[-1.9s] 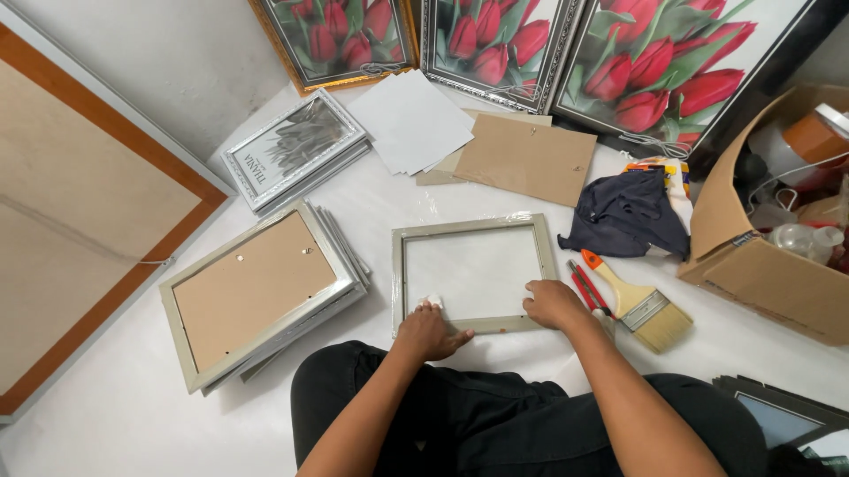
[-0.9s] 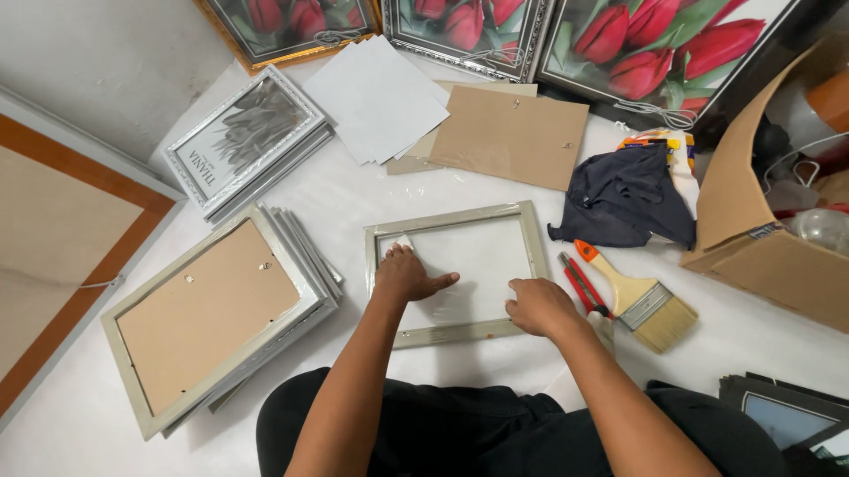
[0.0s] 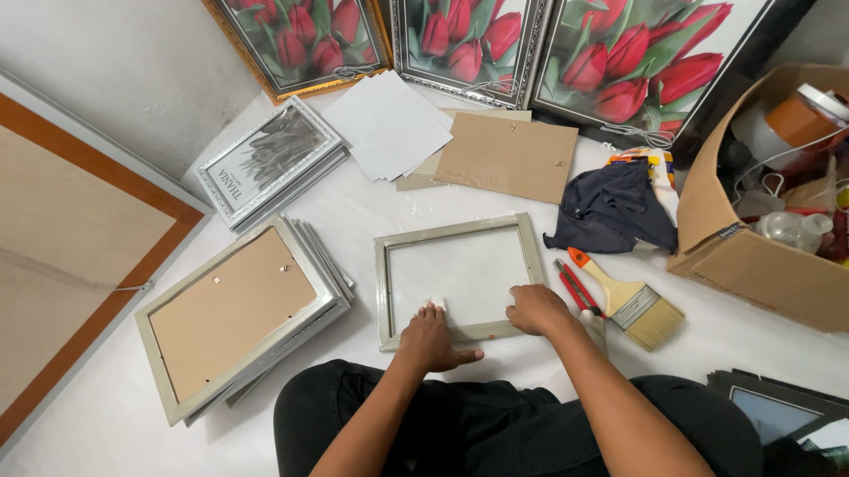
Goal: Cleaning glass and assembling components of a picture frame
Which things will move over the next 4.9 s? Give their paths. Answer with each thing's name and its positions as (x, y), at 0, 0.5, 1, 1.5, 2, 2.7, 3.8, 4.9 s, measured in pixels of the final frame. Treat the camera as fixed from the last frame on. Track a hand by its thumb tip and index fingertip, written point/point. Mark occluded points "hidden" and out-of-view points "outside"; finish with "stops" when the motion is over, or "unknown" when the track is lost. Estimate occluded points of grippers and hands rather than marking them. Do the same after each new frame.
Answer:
small white tissue: (434, 305) (443, 295) (439, 239) (446, 256) (457, 311) (457, 255) (481, 304) (484, 233)
left hand: (484, 354)/(438, 311) (498, 344)/(447, 300) (492, 273)/(442, 247) (495, 295)/(448, 262) (511, 365)/(463, 317) (504, 290)/(461, 262) (524, 350)/(487, 311) (498, 260)/(485, 240)

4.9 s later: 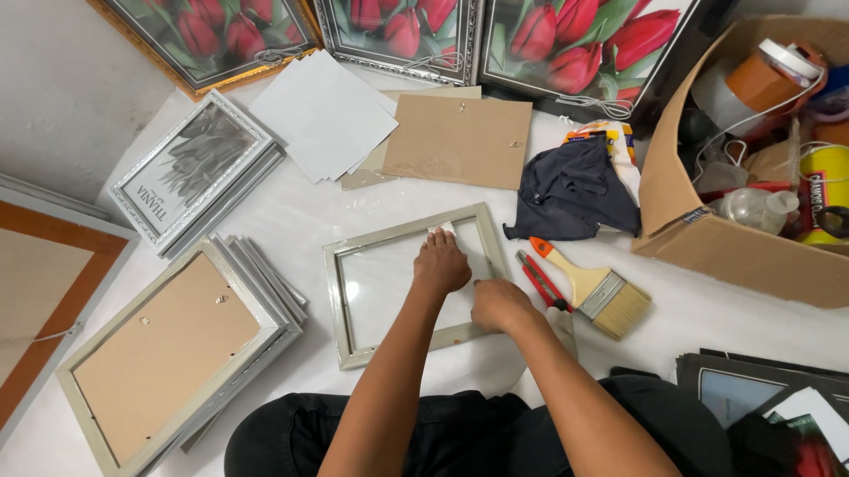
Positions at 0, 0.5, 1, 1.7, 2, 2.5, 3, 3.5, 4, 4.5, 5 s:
small white tissue: (443, 229) (459, 288) (467, 315) (469, 214) (471, 228) (485, 297) (491, 307) (476, 333) (476, 333) (476, 333) (464, 288)
left hand: (461, 257)/(446, 235) (477, 316)/(461, 287) (496, 343)/(470, 311) (485, 240)/(464, 221) (492, 252)/(466, 234) (511, 321)/(483, 294) (489, 320)/(488, 292) (464, 345)/(455, 309) (470, 333)/(443, 301) (346, 299)/(321, 271) (301, 234)/(298, 221)
right hand: (480, 308)/(483, 293) (487, 281)/(488, 274) (501, 274)/(500, 258) (533, 236)/(518, 213) (530, 235)/(515, 215) (520, 248)/(504, 232) (513, 356)/(496, 329) (513, 390)/(502, 356) (451, 423)/(465, 379) (417, 334)/(410, 293) (472, 294)/(464, 272)

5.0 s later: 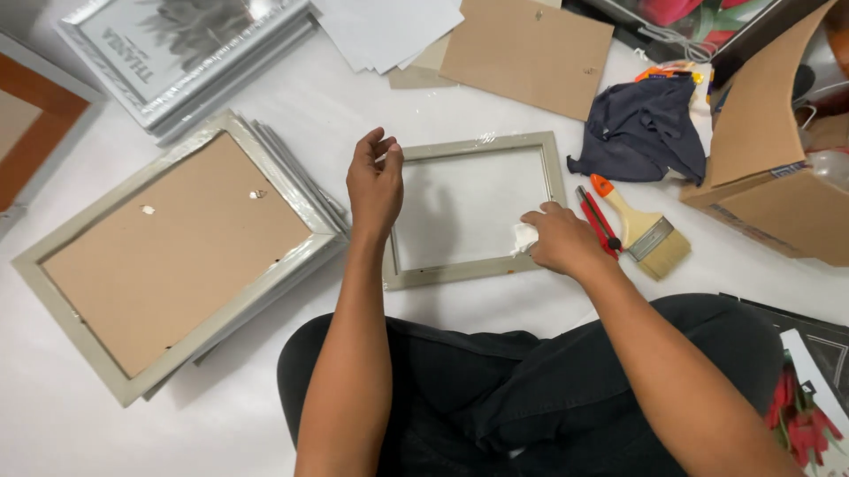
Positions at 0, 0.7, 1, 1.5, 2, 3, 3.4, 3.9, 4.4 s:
small white tissue: (524, 238) (492, 258) (430, 243) (445, 202) (622, 224) (642, 209) stops
wide paintbrush with orange-tipped handle: (642, 229) (642, 229) (642, 229) (642, 229) (642, 229) (714, 252) (632, 172) (444, 241) (512, 238)
left hand: (395, 146)/(380, 130) (407, 157)/(394, 148) (402, 160)/(391, 152) (402, 168)/(394, 158) (410, 175)/(395, 166) (407, 180)/(392, 170) (406, 188)/(384, 176) (410, 205)/(384, 195) (415, 203)/(387, 198)
right hand: (540, 246)/(526, 222) (499, 257)/(500, 256) (434, 247)/(429, 239) (455, 207)/(454, 209) (633, 230)/(635, 223) (663, 243)/(666, 227) (674, 140)/(665, 135) (457, 251)/(449, 234) (521, 239)/(516, 239)

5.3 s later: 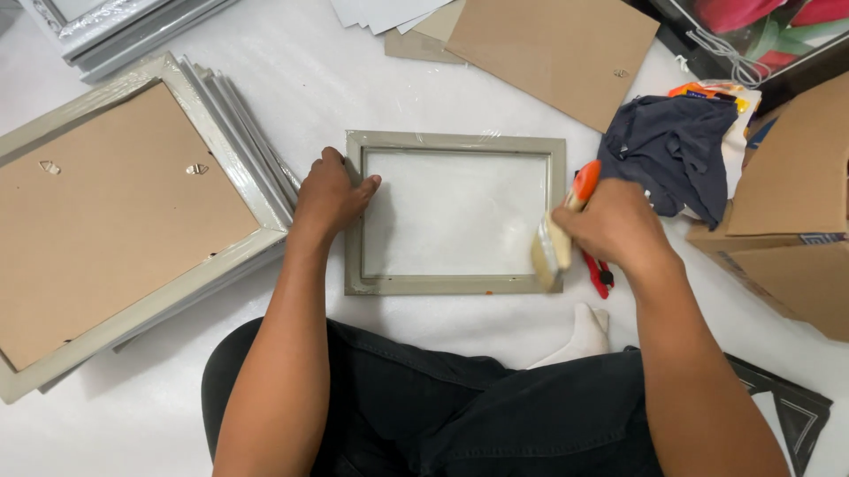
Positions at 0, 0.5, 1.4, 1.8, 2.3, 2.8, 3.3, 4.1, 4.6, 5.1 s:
wide paintbrush with orange-tipped handle: (561, 232) (571, 168) (373, 206) (293, 273) (386, 299) (355, 317) (426, 275) (400, 263) (489, 239) (386, 218)
left hand: (372, 179)/(339, 167) (373, 180)/(342, 166) (334, 162)/(319, 151) (342, 162)/(330, 150) (349, 163)/(334, 145) (352, 166)/(337, 146) (351, 171)/(338, 148) (357, 174)/(347, 155) stops
right hand: (556, 222)/(584, 222) (586, 159)/(591, 166) (419, 229)/(399, 202) (383, 231)/(382, 219) (465, 259)/(464, 239) (427, 275)/(425, 257) (474, 260)/(477, 249) (466, 231)/(463, 213) (552, 212)/(550, 200) (447, 190)/(446, 177)

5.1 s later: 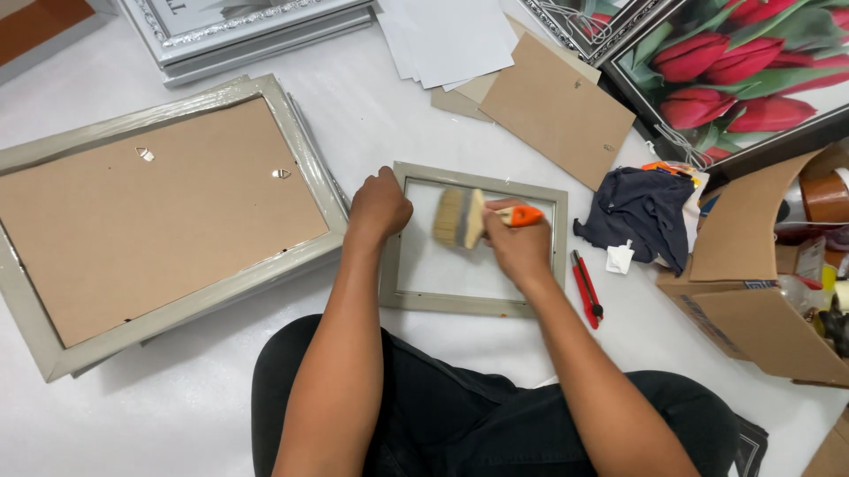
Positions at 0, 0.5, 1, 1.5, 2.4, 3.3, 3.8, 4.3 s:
wide paintbrush with orange-tipped handle: (475, 219) (554, 241) (506, 231) (432, 215) (442, 269) (596, 245) (595, 292) (617, 332)
left hand: (400, 205)/(387, 188) (396, 203)/(384, 188) (392, 201)/(379, 186) (396, 198)/(380, 184) (390, 200)/(379, 184) (405, 202)/(387, 182) (418, 198)/(388, 179) (421, 197)/(390, 178)
right hand: (489, 216)/(486, 206) (576, 244)/(579, 237) (524, 241)/(529, 243) (438, 223)/(448, 214) (459, 277)/(451, 258) (596, 231)/(593, 231) (577, 295)/(587, 294) (596, 281)/(600, 279)

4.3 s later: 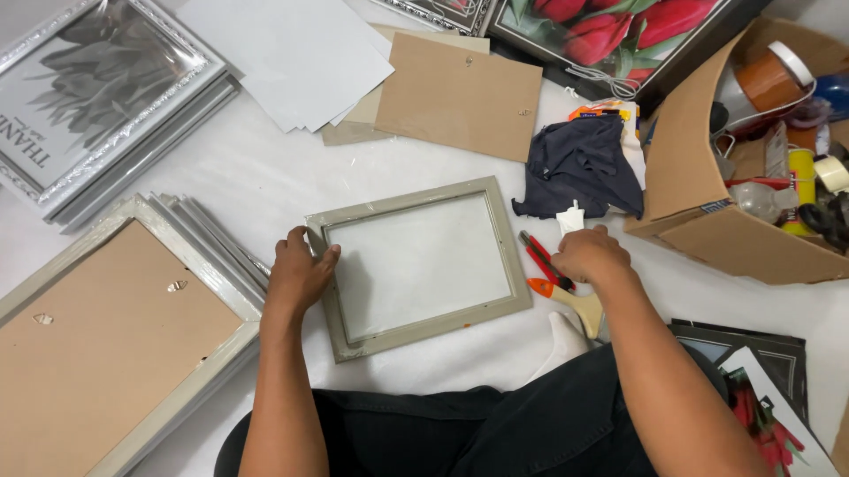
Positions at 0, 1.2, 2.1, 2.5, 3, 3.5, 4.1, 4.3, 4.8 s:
small white tissue: (570, 220) (377, 268) hidden hidden (401, 278) (365, 211) (373, 243) (384, 275) (356, 273)
left hand: (334, 247)/(303, 234) (387, 289)/(385, 274) (430, 207)/(434, 204) (430, 238)/(430, 238) (422, 315)/(422, 311) (370, 233)/(372, 232) (381, 262)/(378, 262) (391, 298)/(391, 296) (356, 296)/(358, 295)
right hand: (557, 259)/(567, 251) (467, 249)/(459, 242) (509, 210)/(493, 206) (498, 216)/(485, 201) (459, 264)/(451, 270) (446, 284)/(445, 288) (440, 300)/(442, 297) (438, 303)/(442, 292) (433, 298)/(425, 271)

